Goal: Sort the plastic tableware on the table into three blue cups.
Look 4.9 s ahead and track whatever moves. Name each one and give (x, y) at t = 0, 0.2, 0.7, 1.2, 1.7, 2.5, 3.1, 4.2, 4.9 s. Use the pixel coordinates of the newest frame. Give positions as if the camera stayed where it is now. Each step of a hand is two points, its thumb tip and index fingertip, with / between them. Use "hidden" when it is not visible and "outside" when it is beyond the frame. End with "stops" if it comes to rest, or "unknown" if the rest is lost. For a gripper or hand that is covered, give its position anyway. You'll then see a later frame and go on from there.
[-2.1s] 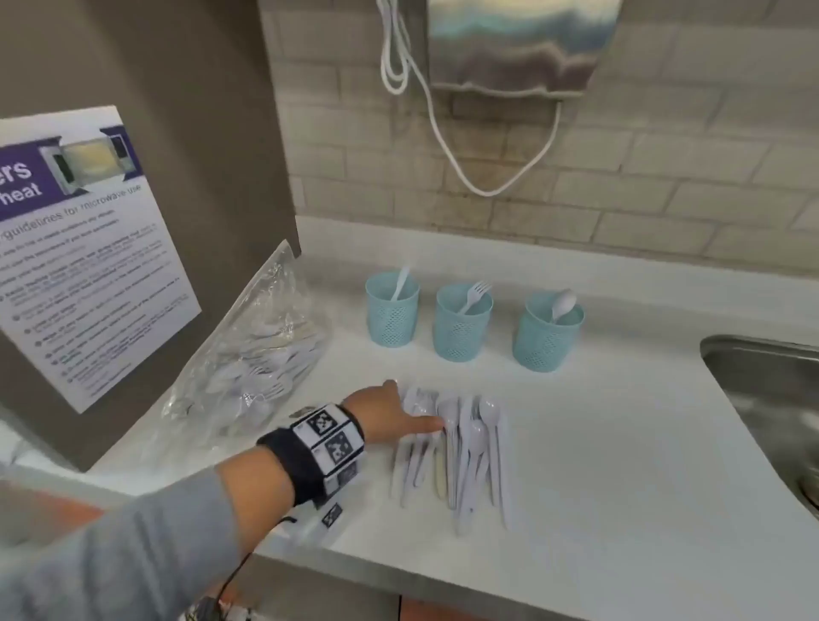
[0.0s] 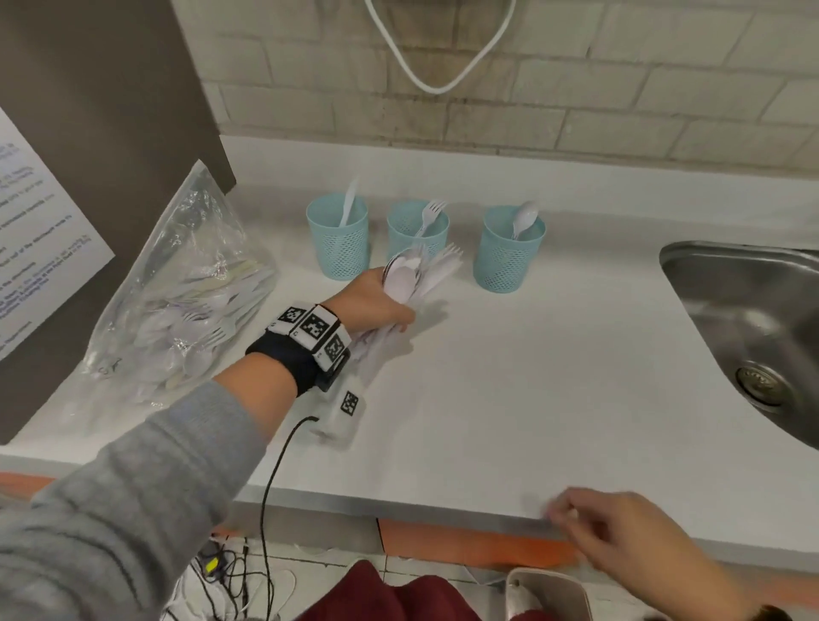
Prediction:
bunch of white plastic cutlery: hidden (393, 278) (347, 270) (352, 262) (353, 252) (380, 259) (311, 245) (299, 240) (317, 247)
white plastic knife: hidden hidden (373, 229) (381, 227) (427, 197) (402, 197) (452, 119) hidden hidden
white plastic fork: hidden hidden hidden hidden hidden hidden hidden (308, 188) (350, 158)

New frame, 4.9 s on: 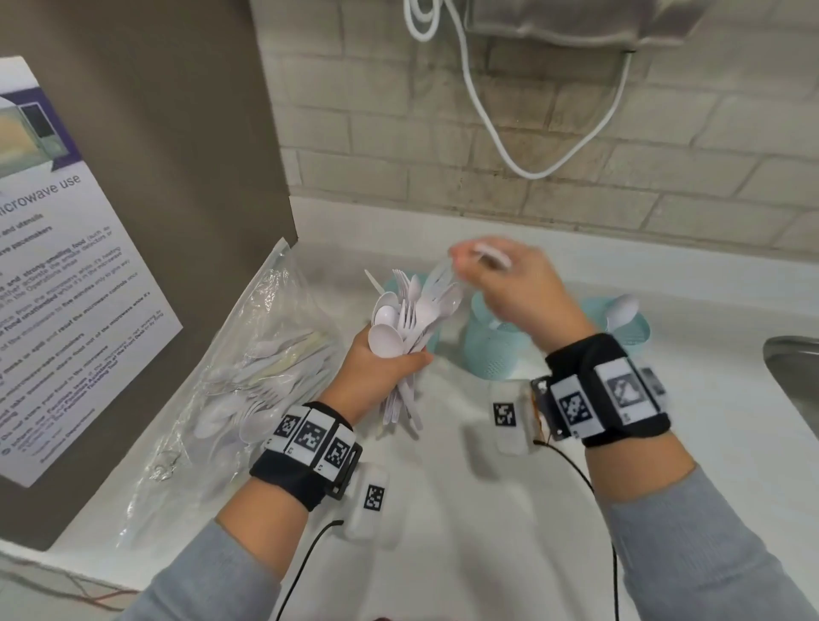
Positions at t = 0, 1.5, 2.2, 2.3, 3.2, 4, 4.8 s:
bunch of white plastic cutlery: (403, 343) (429, 353) (432, 364) (432, 364) (443, 350) (447, 337) (441, 347)
white plastic fork: (467, 266) hidden (528, 302) (528, 302) (528, 302) (528, 302) hidden
few white plastic spoons: hidden (484, 302) (449, 322) (458, 310) (653, 246) (605, 307) (605, 307)
few white plastic forks: hidden hidden hidden hidden hidden (490, 316) (536, 309)
left hand: (427, 351)/(420, 338) (471, 346)/(463, 335) (458, 350)/(461, 339) (471, 354)/(467, 336) (480, 345)/(471, 329) (473, 334)/(479, 321) (478, 333)/(471, 335)
right hand: (455, 255)/(454, 253) (488, 292)/(487, 300) (419, 340)/(432, 321) (436, 325)/(445, 315) (644, 266)/(636, 224) (443, 338)/(472, 347) (480, 301)/(485, 297)

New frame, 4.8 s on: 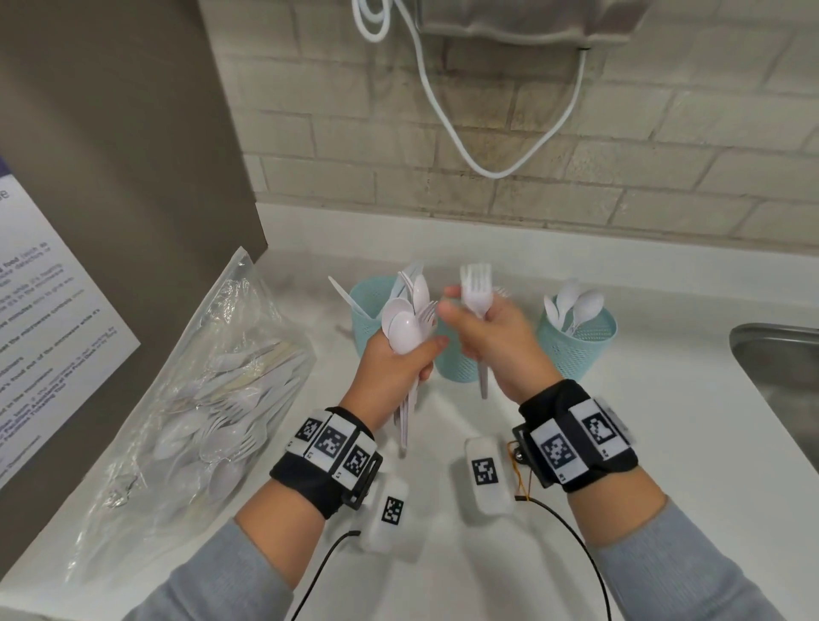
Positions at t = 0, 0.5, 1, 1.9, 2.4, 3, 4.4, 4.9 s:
bunch of white plastic cutlery: (406, 352) (409, 350) (386, 342) (399, 353) (408, 360) (425, 343) (432, 328) (431, 325)
few white plastic forks: (479, 314) (490, 275) (505, 257) (476, 294) stops
few white plastic spoons: hidden hidden hidden (461, 276) (432, 318) (460, 304) (614, 265) (576, 288)
cream plastic knife: hidden hidden hidden hidden hidden (409, 400) (431, 365) (433, 366)
left hand: (442, 336)/(435, 339) (442, 330)/(438, 330) (417, 322)/(409, 322) (438, 335)/(430, 347) (438, 360)/(442, 347) (453, 350)/(448, 341) (443, 323)/(455, 308) (442, 311)/(456, 301)
right hand: (441, 304)/(446, 300) (479, 258)/(481, 259) (501, 237)/(493, 231) (466, 242)/(471, 250) (394, 358)/(405, 313) (427, 324)/(444, 294) (603, 251)/(622, 241) (549, 275)/(564, 262)

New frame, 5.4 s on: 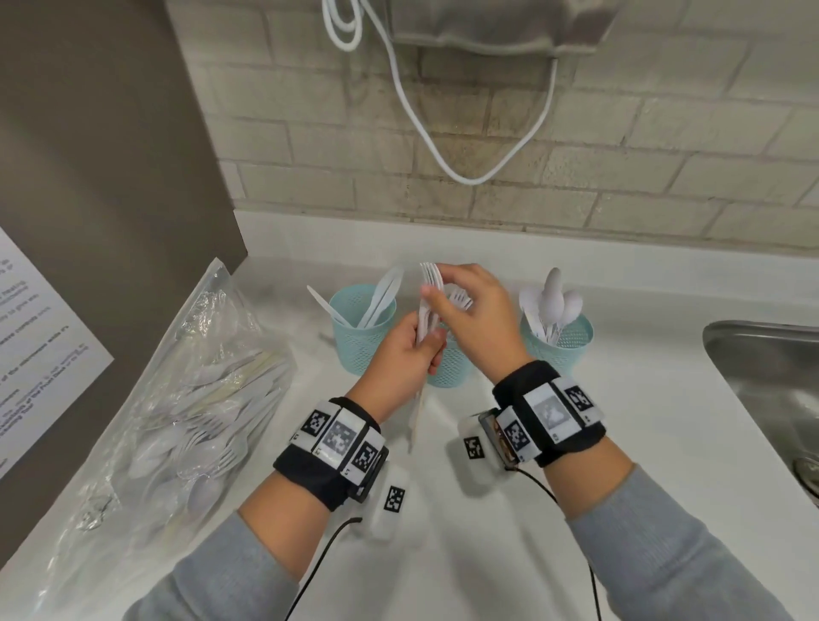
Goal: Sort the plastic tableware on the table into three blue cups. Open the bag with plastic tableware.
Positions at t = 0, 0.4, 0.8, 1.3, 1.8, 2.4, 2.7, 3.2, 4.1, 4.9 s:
clear zip bag of cutlery: (186, 433) (186, 433) (186, 433) (186, 433) (221, 416) (390, 448) (463, 448) (462, 446) (415, 433) (418, 447)
white plastic fork: (429, 301) (487, 256) (477, 280) (461, 311) stops
cream plastic knife: (420, 378) (406, 336) (340, 218) (391, 298) stops
left hand: (439, 326)/(445, 330) (410, 323)/(428, 318) (339, 203)/(354, 194) (302, 272)/(289, 241) (200, 354)/(229, 338) (357, 388)/(353, 385) (353, 383)/(348, 389) (365, 358)/(371, 327) (314, 346)/(309, 338) (372, 381)/(380, 358)
right hand: (423, 286)/(426, 273) (523, 215)/(519, 204) (493, 252)/(483, 240) (449, 292)/(452, 260) (326, 351)/(328, 310) (485, 360)/(479, 357) (624, 387)/(607, 367) (351, 378)/(359, 347) (570, 382)/(569, 380) (473, 385)/(467, 387)

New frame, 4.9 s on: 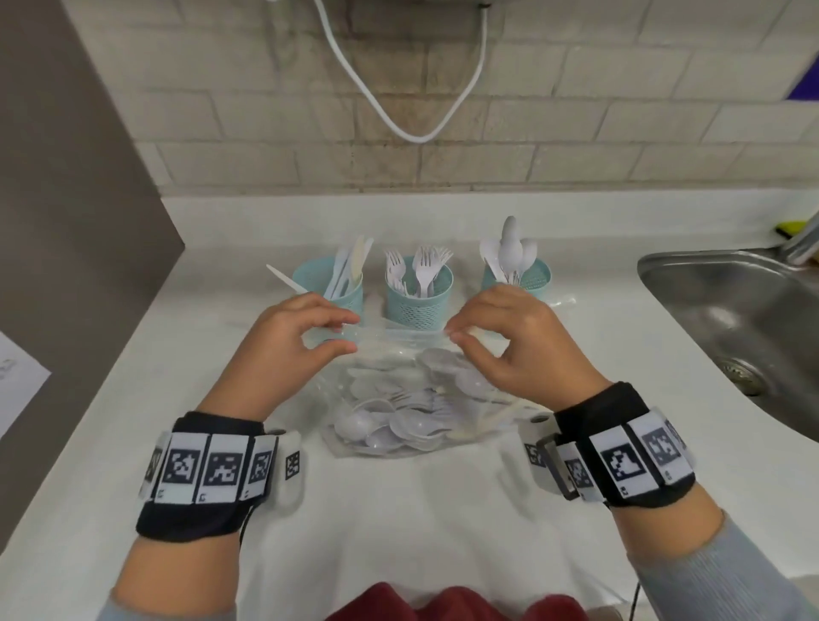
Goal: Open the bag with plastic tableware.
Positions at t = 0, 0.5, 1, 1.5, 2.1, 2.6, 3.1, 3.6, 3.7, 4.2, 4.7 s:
clear zip bag of cutlery: (412, 397) (424, 419) (434, 427) (428, 428) (430, 429) (431, 431) (438, 437) stops
left hand: (355, 344)/(359, 320) (402, 394)/(390, 389) (401, 423)/(370, 422) (373, 464)/(364, 403) (389, 439)/(376, 423) (390, 454)/(353, 386) (397, 460)/(350, 389) (398, 491)/(363, 381) (396, 490)/(363, 380) (390, 452)/(375, 384) (379, 466)/(368, 384)
right hand: (455, 329)/(450, 332) (471, 406)/(472, 392) (502, 431)/(473, 427) (493, 422)/(475, 380) (497, 431)/(479, 387) (492, 445)/(469, 392) (500, 431)/(471, 412) (494, 461)/(473, 421) (492, 460)/(471, 419) (454, 474)/(436, 415) (446, 481)/(425, 405)

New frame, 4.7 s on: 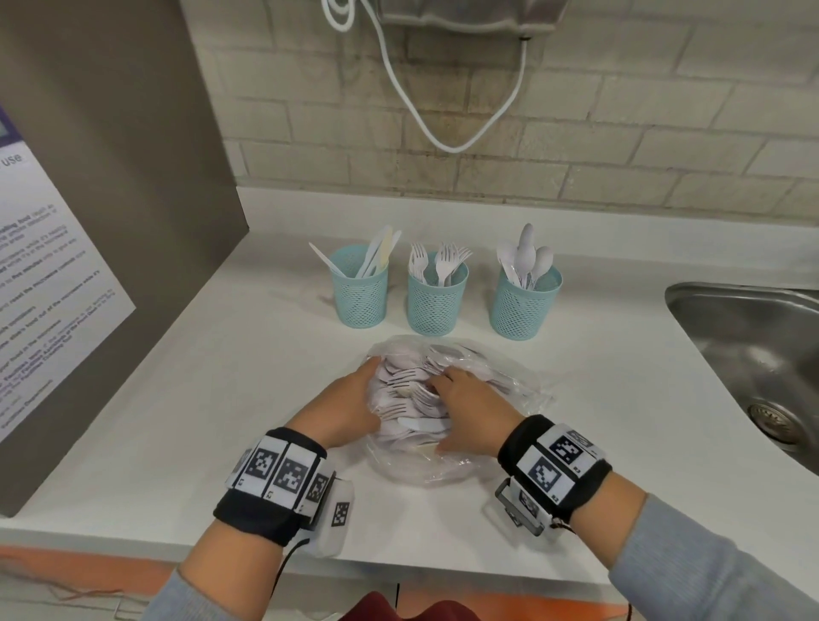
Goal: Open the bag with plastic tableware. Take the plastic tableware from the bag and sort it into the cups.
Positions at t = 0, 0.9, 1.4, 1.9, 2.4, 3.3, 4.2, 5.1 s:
clear zip bag of cutlery: (433, 410) (429, 405) (427, 399) (424, 395) (424, 394) (420, 396) stops
bundle of mixed plastic cutlery: (412, 399) (413, 399) (418, 381) (420, 352) (413, 368) (437, 332) (443, 312) (452, 311)
left hand: (376, 421)/(378, 353) (372, 404)/(376, 340) (359, 400)/(378, 341) (359, 396)/(376, 335) (364, 397)/(376, 334) (367, 383)/(375, 327) (425, 336)/(418, 321) (420, 279)/(430, 279)
right hand: (433, 447)/(426, 381) (426, 443)/(419, 399) (431, 422)/(430, 383) (429, 390)/(433, 366) (440, 373)/(430, 359) (412, 351)/(419, 343) (419, 319)/(414, 301) (426, 327)/(424, 309)

